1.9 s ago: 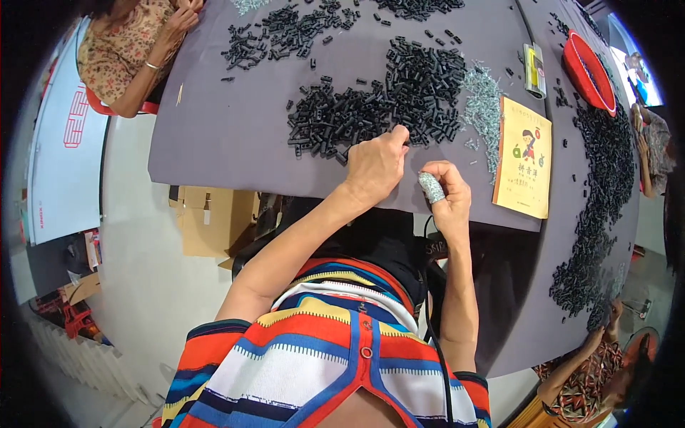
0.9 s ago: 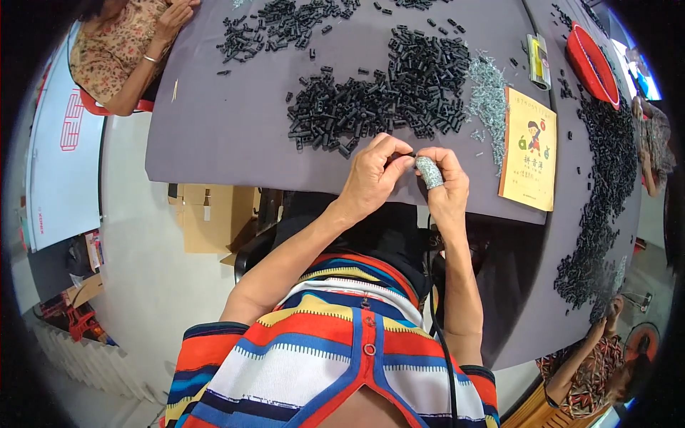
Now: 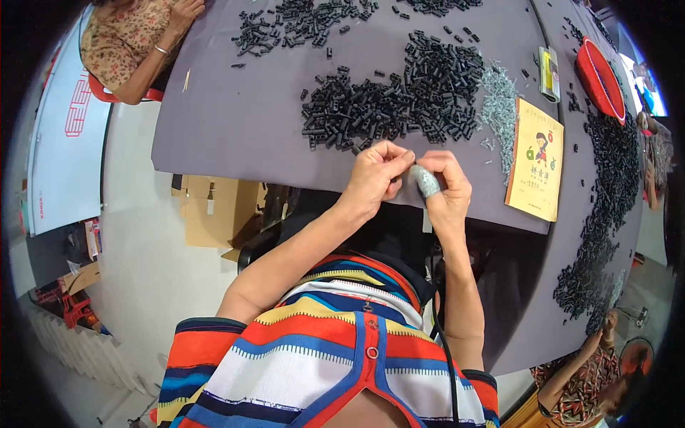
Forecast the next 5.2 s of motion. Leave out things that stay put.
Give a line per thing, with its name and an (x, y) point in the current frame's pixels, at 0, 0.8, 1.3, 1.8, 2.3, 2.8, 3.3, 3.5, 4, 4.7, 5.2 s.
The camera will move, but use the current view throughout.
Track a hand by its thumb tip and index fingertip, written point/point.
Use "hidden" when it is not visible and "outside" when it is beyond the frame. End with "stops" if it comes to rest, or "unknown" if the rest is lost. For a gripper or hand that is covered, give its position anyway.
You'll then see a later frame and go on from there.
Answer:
small black plastic tube piece: (413, 162) (382, 165) (380, 159) (376, 154) (382, 158) (384, 157) (387, 158) (387, 157) (389, 161) (391, 161) hidden
small black plastic cap piece: hidden hidden (391, 142) (390, 152) (389, 162) (390, 162) (393, 161) (392, 161) (393, 163) (392, 170) hidden
left hand: (411, 152)/(406, 160) (378, 155)/(373, 160) (370, 149)/(370, 154) (368, 143)/(368, 152) (373, 148)/(372, 156) (375, 150)/(379, 154) (381, 155)/(385, 153) (380, 154)/(384, 153) (384, 157)/(389, 157) (383, 155)/(390, 162) (388, 162)/(393, 171)
right hand: (422, 170)/(423, 161) (402, 145)/(396, 128) (411, 154)/(401, 135) (405, 149)/(393, 136) (397, 172)/(396, 163) (397, 171)/(395, 161) (401, 170)/(398, 162) (399, 169)/(396, 162) (399, 171)/(395, 164) (388, 179)/(396, 152) (385, 184)/(390, 164)

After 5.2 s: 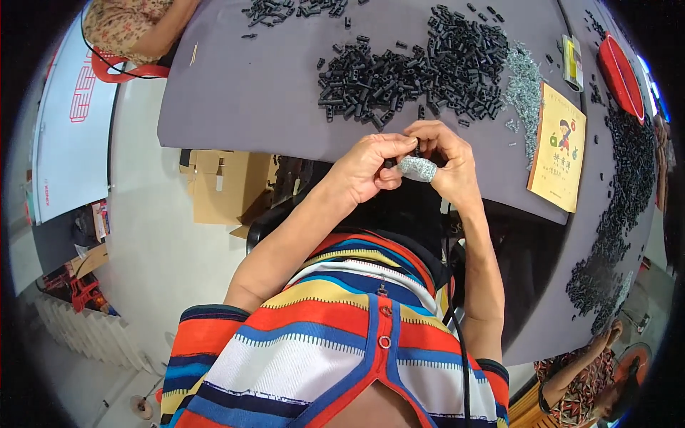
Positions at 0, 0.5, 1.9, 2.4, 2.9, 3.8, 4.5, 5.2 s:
small black plastic tube piece: (421, 111) (421, 111) (421, 111) (421, 111) (421, 111) (422, 131) (437, 143) (423, 136)
small black plastic cap piece: (463, 122) (463, 122) (463, 122) (463, 122) (463, 122) (463, 122) (463, 122) (448, 133)
left hand: (409, 137)/(414, 146) (414, 140)/(418, 151) (323, 179)/(326, 175) (378, 187)/(382, 183) (401, 146)/(400, 143) (421, 140)/(419, 129) (433, 131)/(431, 132) (417, 122)/(422, 122)
right hand: (405, 160)/(411, 139) (408, 154)/(415, 139) (473, 172)/(475, 156) (517, 157)/(515, 146) (511, 163)/(509, 144) (466, 163)/(463, 142) (442, 159)/(449, 144) (474, 139)/(469, 118)

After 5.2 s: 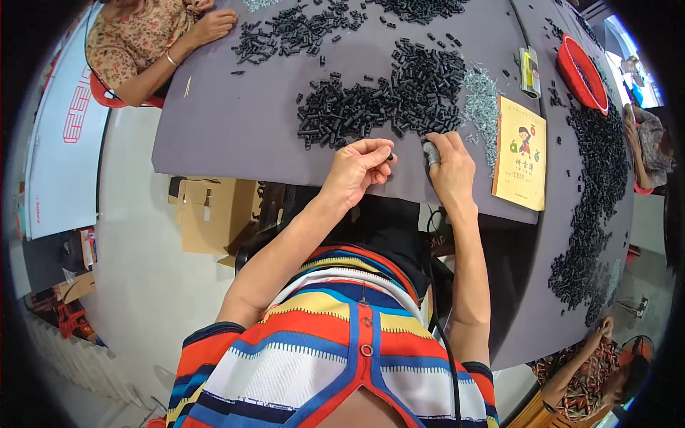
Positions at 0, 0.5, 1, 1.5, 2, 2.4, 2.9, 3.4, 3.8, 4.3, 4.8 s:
small black plastic cap piece: (413, 153) (404, 161) (397, 158) (397, 159) (396, 159) (396, 159) (393, 160) (392, 157) (392, 166) hidden hidden
left hand: (385, 145)/(389, 146) (386, 146)/(392, 143) (389, 148)/(392, 144) (388, 149)/(389, 144) (390, 153)/(391, 148) (391, 155)/(392, 148) (384, 152)/(386, 146) (383, 152)/(384, 145) (386, 152)/(380, 140) (388, 160)/(384, 147) (383, 159)/(379, 148)
right hand: (439, 156)/(432, 138) (408, 175)/(408, 162) (403, 173)/(403, 159) (399, 170)/(401, 160) (402, 170)/(402, 162) (402, 169)/(403, 161) (399, 172)/(400, 162) (399, 169)/(400, 157) (382, 175)/(387, 148) (380, 176)/(389, 158) (389, 178)/(392, 157)

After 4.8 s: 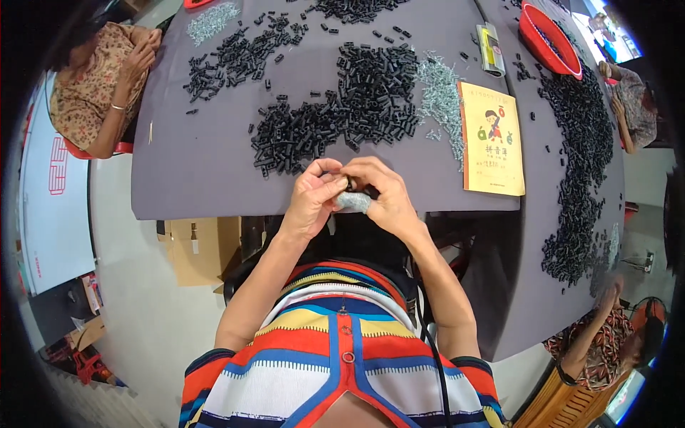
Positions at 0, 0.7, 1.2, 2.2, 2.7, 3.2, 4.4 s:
small black plastic tube piece: hidden hidden hidden hidden (348, 138) (343, 163) (348, 168)
left hand: (341, 176)/(337, 165) (342, 177)/(349, 172) (340, 169)/(345, 174) (366, 152)/(354, 142) (349, 165)/(346, 153) (338, 164)/(340, 157) (345, 173)/(350, 164)
right hand: (350, 194)/(349, 173) (442, 156)/(436, 143) (438, 161)/(428, 148) (414, 172)/(409, 159) (411, 175)/(408, 161) (384, 181)/(379, 167) (361, 190)/(354, 173)

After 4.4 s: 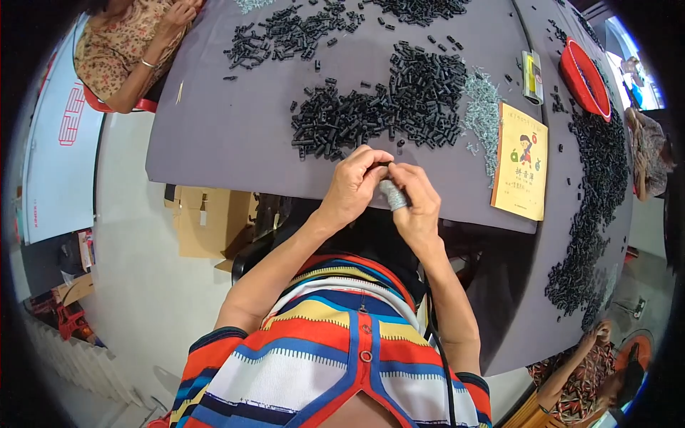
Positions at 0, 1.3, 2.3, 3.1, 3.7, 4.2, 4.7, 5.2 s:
small black plastic tube piece: (385, 164) (388, 160) (391, 165) (392, 167) (392, 166) (394, 180) (399, 180) (401, 177)
left hand: (381, 169)/(389, 160) (385, 166)/(389, 156) (384, 164)/(392, 159) (388, 163)/(393, 162) (385, 160)/(394, 163) (390, 167)/(395, 176) (396, 169)/(394, 177) (396, 171)/(400, 180)
right hand: (394, 188)/(392, 170) (427, 173)/(424, 156) (405, 179)/(402, 171) (407, 183)/(402, 172) (398, 179)/(400, 168) (392, 188)/(389, 160) (386, 187)/(393, 167) (386, 185)/(394, 171)

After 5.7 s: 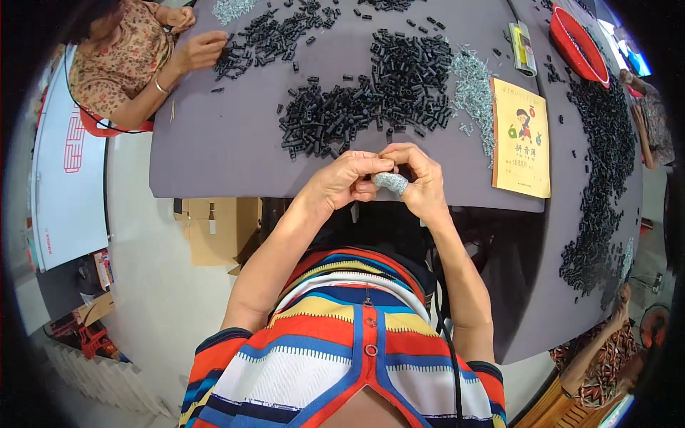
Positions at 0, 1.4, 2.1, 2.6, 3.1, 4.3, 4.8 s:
small black plastic tube piece: (398, 167) (370, 174) hidden hidden hidden hidden hidden
small black plastic tube piece: hidden hidden (388, 134) (388, 153) (391, 162) (399, 164) (383, 155)
left hand: (388, 164)/(392, 172) (376, 154)/(389, 157) (391, 139)/(383, 126) (390, 162)/(387, 156) (387, 167)/(391, 158) (390, 173)/(398, 165) (384, 161)/(386, 153)
right hand: (381, 173)/(388, 162) (471, 154)/(465, 139) (437, 166)/(437, 153) (433, 170)/(428, 156) (411, 176)/(403, 159) (402, 169)/(402, 157) (427, 132)/(416, 118)

